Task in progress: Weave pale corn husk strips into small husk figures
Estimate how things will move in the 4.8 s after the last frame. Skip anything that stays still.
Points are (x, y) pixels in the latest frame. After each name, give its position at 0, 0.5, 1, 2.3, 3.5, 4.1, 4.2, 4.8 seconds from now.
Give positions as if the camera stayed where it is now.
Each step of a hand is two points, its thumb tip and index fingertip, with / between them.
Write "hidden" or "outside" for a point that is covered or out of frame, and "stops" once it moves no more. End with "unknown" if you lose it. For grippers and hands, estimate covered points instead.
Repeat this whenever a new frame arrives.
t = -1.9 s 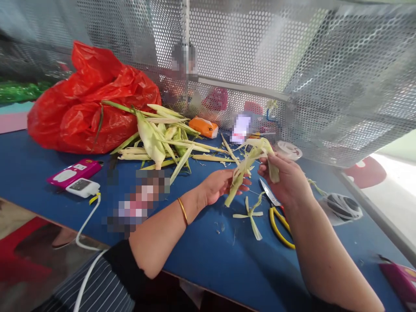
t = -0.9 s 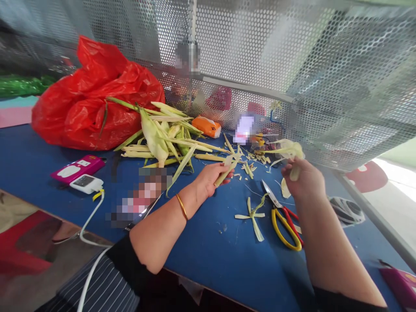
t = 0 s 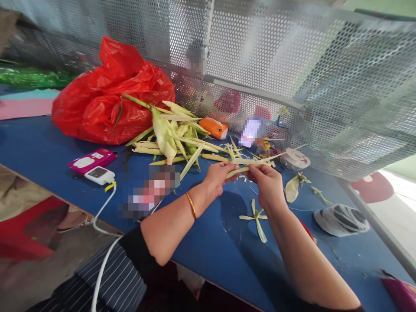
yellow and red handled scissors: (308, 232) (308, 232) (308, 232) (308, 232) (282, 217) (297, 202) (285, 197) (272, 207)
long corn husk strip: (239, 171) (230, 175) (227, 162) (268, 179) (232, 178) (235, 174) (232, 176) (234, 189)
left hand: (239, 166)/(237, 166) (225, 158)/(224, 161) (234, 159)/(231, 164) (251, 177)/(250, 184) (240, 169)/(240, 174) (243, 170)/(242, 175) (242, 171)/(242, 173) (245, 180)/(245, 181)
right hand: (248, 164)/(248, 168) (254, 172)/(251, 177) (248, 150)/(253, 157) (294, 174)/(294, 180) (289, 223)/(288, 215) (286, 205)/(282, 189) (275, 202)/(272, 185) (262, 209)/(257, 193)

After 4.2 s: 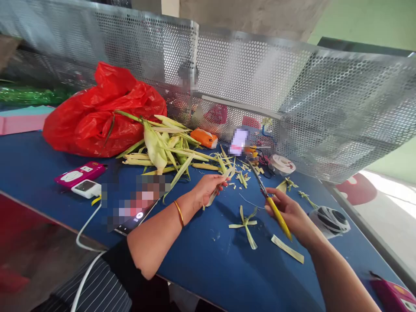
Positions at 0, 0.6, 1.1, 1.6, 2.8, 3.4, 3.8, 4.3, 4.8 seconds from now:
yellow and red handled scissors: (271, 203) (261, 214) (273, 207) (260, 193) (249, 202) stops
long corn husk strip: (220, 184) (220, 196) (220, 187) (204, 177) stops
short flat corn husk strip: (287, 249) (287, 249) (287, 249) (287, 249) (242, 194) (237, 194) (241, 192) (241, 182) (239, 181)
left hand: (231, 179)/(231, 181) (235, 187)/(234, 188) (227, 179)/(224, 181) (213, 169)/(214, 169) (255, 192)/(242, 190) (244, 187)/(240, 189) (247, 193)/(242, 195) (236, 177)/(233, 182) (238, 176)/(238, 184)
right hand: (262, 208)/(260, 192) (251, 216)/(247, 200) (262, 206)/(262, 197) (283, 205)/(281, 202) (245, 181)/(246, 184) (243, 180)/(245, 185) (244, 181)/(246, 185) (250, 178)/(251, 182) (244, 181)/(244, 184)

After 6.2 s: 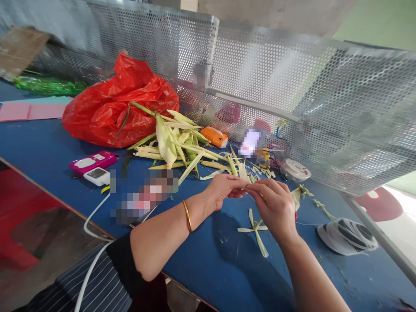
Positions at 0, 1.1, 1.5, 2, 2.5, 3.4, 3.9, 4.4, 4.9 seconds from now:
short flat corn husk strip: (244, 176) (257, 178) (254, 174) (252, 176) (248, 174) (247, 177) (248, 176) (254, 176) (252, 177)
right hand: (252, 187)/(246, 189) (254, 186)/(255, 190) (254, 186)/(262, 181) (253, 186)/(262, 187) (254, 186)/(255, 186) (255, 188)/(246, 189) (255, 186)/(250, 188) (254, 187)/(257, 185) (254, 186)/(254, 187)

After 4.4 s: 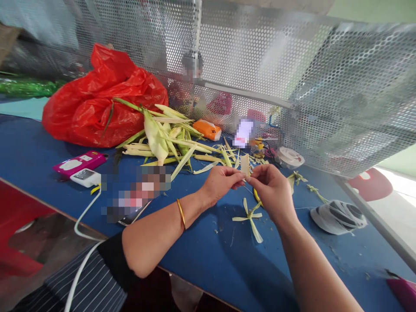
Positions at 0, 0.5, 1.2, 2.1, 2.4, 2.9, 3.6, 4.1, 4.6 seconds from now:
left hand: (246, 175)/(246, 181) (244, 175)/(246, 180) (251, 179)/(244, 171) (247, 174)/(243, 166) (249, 173)/(246, 175) (244, 173)/(244, 174) (242, 177)/(242, 179) (245, 174)/(243, 175) (245, 176)/(242, 172)

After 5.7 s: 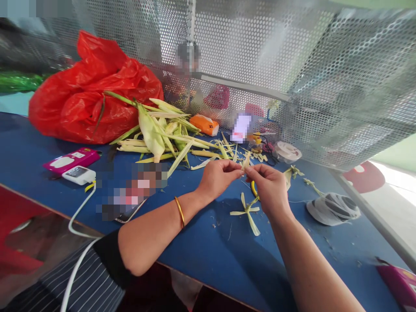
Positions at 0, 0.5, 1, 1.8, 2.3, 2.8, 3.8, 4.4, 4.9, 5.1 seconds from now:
short flat corn husk strip: (246, 162) (245, 161) (244, 161) (236, 160) (236, 163) (238, 162) (243, 166) (237, 163) (242, 162) (240, 165)

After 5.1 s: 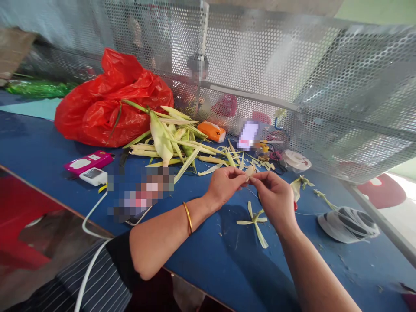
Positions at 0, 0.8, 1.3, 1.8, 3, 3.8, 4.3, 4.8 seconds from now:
right hand: (253, 178)/(252, 181) (252, 178)/(261, 176) (249, 180)/(246, 180) (251, 179)/(247, 180) (256, 176)/(261, 172) (252, 176)/(257, 175) (260, 175)/(261, 171) (252, 178)/(248, 179)

